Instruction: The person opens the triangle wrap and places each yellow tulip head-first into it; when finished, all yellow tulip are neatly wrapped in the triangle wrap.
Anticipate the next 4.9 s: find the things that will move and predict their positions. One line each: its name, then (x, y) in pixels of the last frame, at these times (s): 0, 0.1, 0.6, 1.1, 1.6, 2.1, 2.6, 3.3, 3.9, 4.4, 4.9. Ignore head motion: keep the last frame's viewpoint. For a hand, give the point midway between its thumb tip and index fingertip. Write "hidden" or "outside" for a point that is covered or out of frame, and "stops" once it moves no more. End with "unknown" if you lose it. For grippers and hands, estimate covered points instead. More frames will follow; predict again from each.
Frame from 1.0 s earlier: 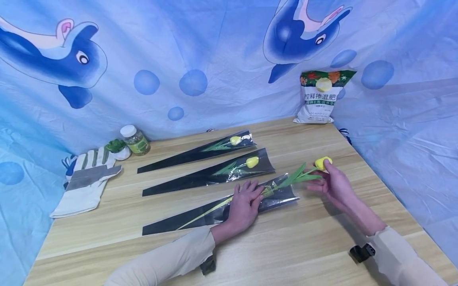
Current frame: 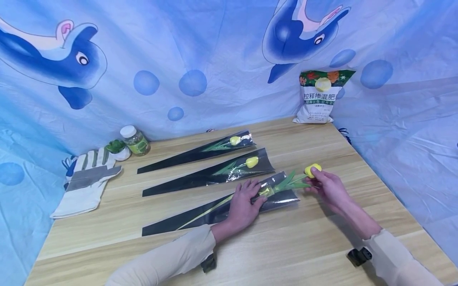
yellow tulip with green stem: (263, 194) (263, 194) (262, 195) (250, 198) (241, 200) (234, 201) (229, 200) (227, 200) (225, 199) (220, 201) (216, 201)
right hand: (306, 172) (306, 173) (307, 171) (300, 174) (295, 178) (290, 185) (288, 189) (285, 190) (283, 192) (279, 188) (275, 190)

